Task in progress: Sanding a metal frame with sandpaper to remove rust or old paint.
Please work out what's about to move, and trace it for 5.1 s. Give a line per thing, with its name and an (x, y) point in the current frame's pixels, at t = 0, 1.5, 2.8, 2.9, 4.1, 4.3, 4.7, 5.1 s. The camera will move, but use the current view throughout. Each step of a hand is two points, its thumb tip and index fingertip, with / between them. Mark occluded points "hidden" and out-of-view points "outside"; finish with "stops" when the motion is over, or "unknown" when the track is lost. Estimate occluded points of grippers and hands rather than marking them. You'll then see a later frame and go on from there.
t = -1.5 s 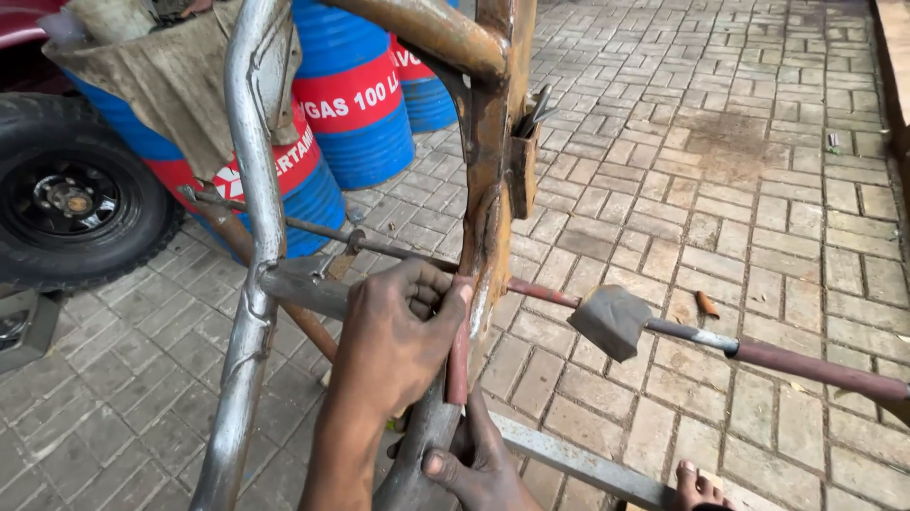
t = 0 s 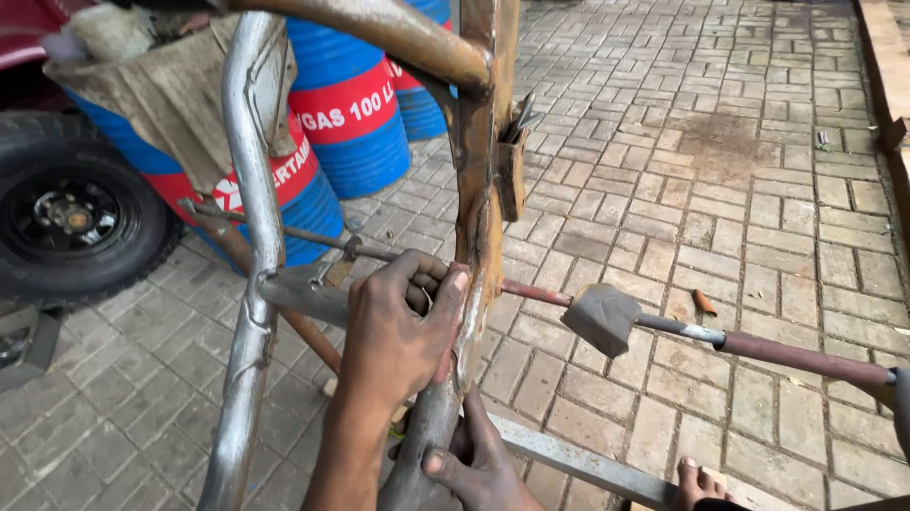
rolled reddish-brown sandpaper: (446, 348) (411, 361) (458, 345) (467, 335) (489, 276) (486, 277) (490, 280) (486, 313)
left hand: (458, 275)/(450, 285) (434, 307)/(425, 322) (457, 357)/(460, 370) (458, 361)/(465, 364) (507, 386)/(444, 312) (501, 387)/(441, 312) stops
right hand: (423, 460)/(436, 371) (425, 450)/(436, 371) (470, 386)/(458, 354) (481, 352)/(470, 337) (506, 321)/(471, 299) (499, 319)/(466, 298) (494, 304)/(475, 291) (497, 319)/(466, 298)

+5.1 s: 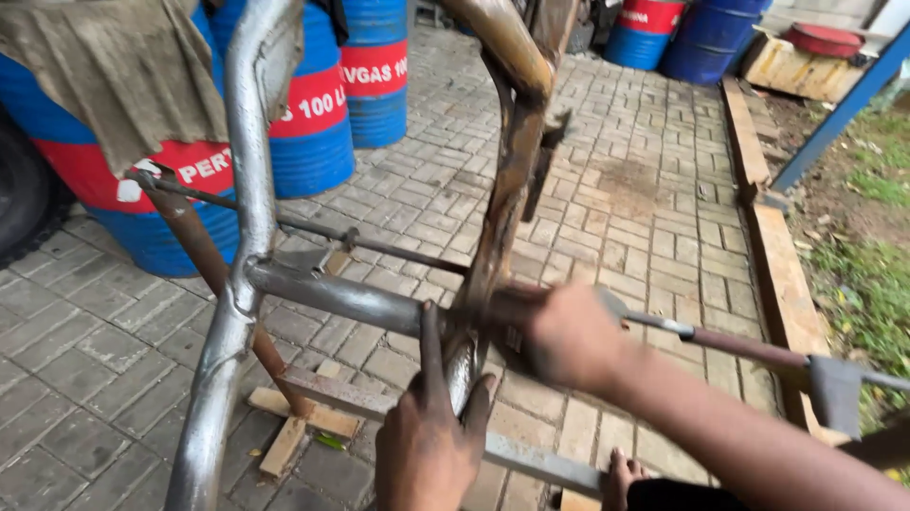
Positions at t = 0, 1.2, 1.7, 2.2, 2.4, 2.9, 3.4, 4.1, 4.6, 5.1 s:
rolled reddish-brown sandpaper: (483, 305) (480, 256) (463, 298) (477, 273) (463, 325) (482, 290) (477, 256) (475, 275) (452, 317) (441, 361)
left hand: (483, 379)/(421, 303) (470, 386)/(420, 306) (472, 378)/(417, 298) (472, 384)/(421, 303) (474, 375)/(420, 300) (475, 383)/(420, 302) (471, 391)/(419, 306) (465, 392)/(414, 300) (463, 393)/(413, 299) (460, 399)/(407, 301)
right hand: (493, 311)/(466, 289) (490, 296)/(467, 284) (489, 314)/(467, 303) (497, 291)/(476, 276) (507, 322)/(497, 309) (488, 303)/(464, 290) (488, 293)/(472, 284) (485, 307)/(465, 287) (475, 347)/(450, 320) (472, 363)/(453, 344)

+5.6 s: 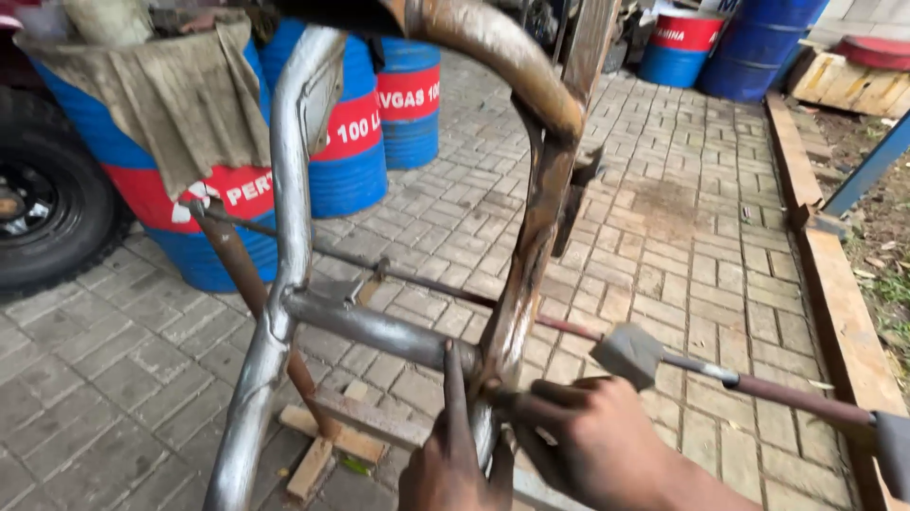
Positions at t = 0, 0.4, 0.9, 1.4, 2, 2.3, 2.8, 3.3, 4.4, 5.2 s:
rolled reddish-brown sandpaper: (492, 395) (543, 321) (514, 354) (511, 364) (496, 404) (493, 394) (489, 376) (492, 378) (482, 412) (481, 368)
left hand: (495, 446)/(442, 350) (498, 408)/(451, 357) (508, 427)/(454, 350) (482, 389)/(468, 361) (492, 399)/(458, 356) (492, 420)/(457, 357) (490, 424)/(448, 348) (484, 449)/(454, 347) (504, 453)/(435, 356) (488, 446)/(429, 352)
right hand: (529, 410)/(509, 407) (566, 356)/(550, 328) (543, 379)/(515, 356) (529, 383)/(515, 371) (529, 402)/(534, 401) (514, 410)/(504, 400) (510, 404)/(492, 380) (511, 406)/(492, 382) (500, 410)/(479, 376) (503, 379)/(475, 348)

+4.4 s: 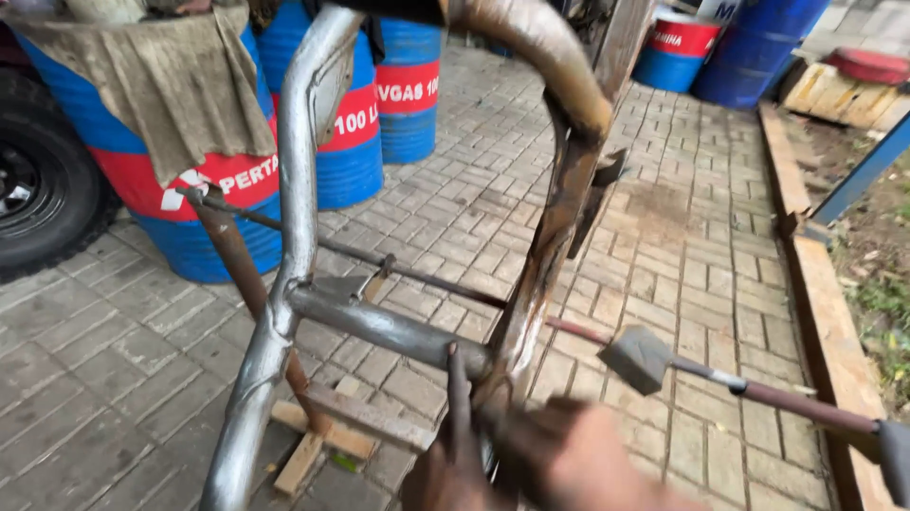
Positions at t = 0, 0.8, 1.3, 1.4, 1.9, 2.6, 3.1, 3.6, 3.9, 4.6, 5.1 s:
rolled reddish-brown sandpaper: (488, 417) (487, 372) (507, 337) (490, 378) (486, 369) (542, 322) (527, 329) (527, 323) (507, 374) stops
left hand: (503, 458)/(437, 358) (488, 451)/(431, 354) (486, 446)/(432, 347) (488, 444)/(430, 347) (481, 446)/(424, 350) (487, 456)/(430, 374) (489, 457)/(429, 374) (485, 453)/(426, 373) stops
right hand: (506, 416)/(485, 381) (509, 384)/(481, 352) (515, 372)/(494, 343) (502, 401)/(480, 366) (506, 374)/(486, 348) (555, 352)/(540, 345) (548, 351)/(525, 337) (548, 360)/(529, 349) (541, 376)/(511, 362) (538, 370)/(525, 374) (530, 367)/(539, 388)

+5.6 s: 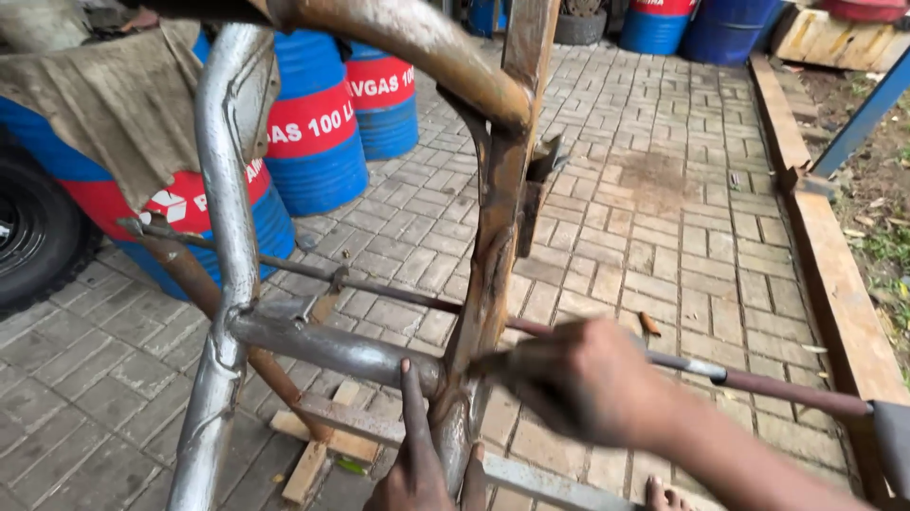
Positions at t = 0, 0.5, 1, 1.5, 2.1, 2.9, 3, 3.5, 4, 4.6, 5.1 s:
rolled reddish-brown sandpaper: (476, 366) (486, 327) (482, 324) (459, 376) (451, 422) (468, 380) (459, 410) (463, 385) (445, 386) (520, 424) (465, 384)
left hand: (469, 455)/(399, 372) (466, 454)/(395, 369) (467, 443)/(395, 352) (465, 436)/(389, 351) (460, 457)/(390, 357) (462, 472)/(391, 371) (462, 477)/(391, 369) (454, 470)/(391, 365) (454, 472)/(391, 367) (443, 475)/(378, 370) (445, 471)/(373, 366)
right hand: (507, 359)/(484, 358) (508, 348)/(486, 345) (497, 353)/(499, 367) (478, 411)/(456, 398) (467, 430)/(463, 437) (472, 401)/(461, 396) (469, 414)/(471, 430) (473, 399)/(465, 401) (460, 408)/(451, 384) (518, 437)/(516, 419) (479, 401)/(476, 384)

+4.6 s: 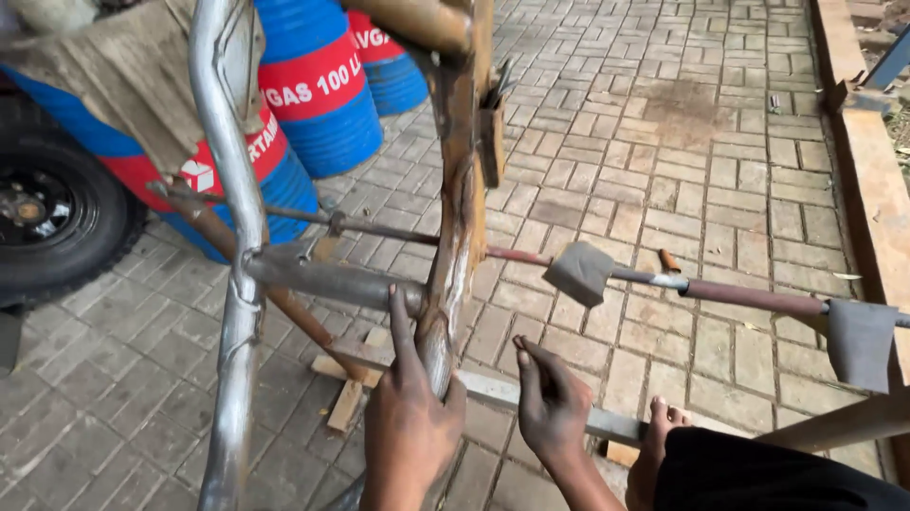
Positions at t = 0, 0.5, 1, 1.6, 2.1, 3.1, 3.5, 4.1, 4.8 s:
rolled reddish-brown sandpaper: (519, 345) (456, 299) (456, 340) (432, 345) (464, 313) (451, 322) (453, 318) (448, 328) (479, 332)
right hand: (517, 356)/(516, 340) (470, 314)/(465, 299) (468, 348)/(468, 331) (451, 360)/(446, 337) (474, 328)/(471, 316) (466, 344)/(464, 323) (469, 331)/(467, 311) (458, 336)/(458, 317) (483, 338)/(474, 333)

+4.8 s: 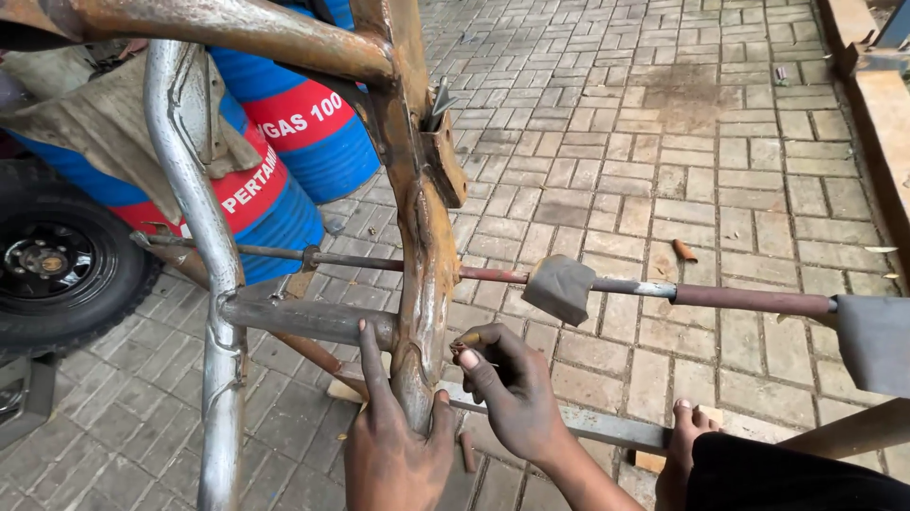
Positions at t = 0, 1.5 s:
rolled reddish-brown sandpaper: (464, 349) (466, 382)
left hand: (435, 406)/(355, 329) (444, 390)/(358, 329)
right hand: (468, 355)/(459, 350) (452, 392)/(462, 388)

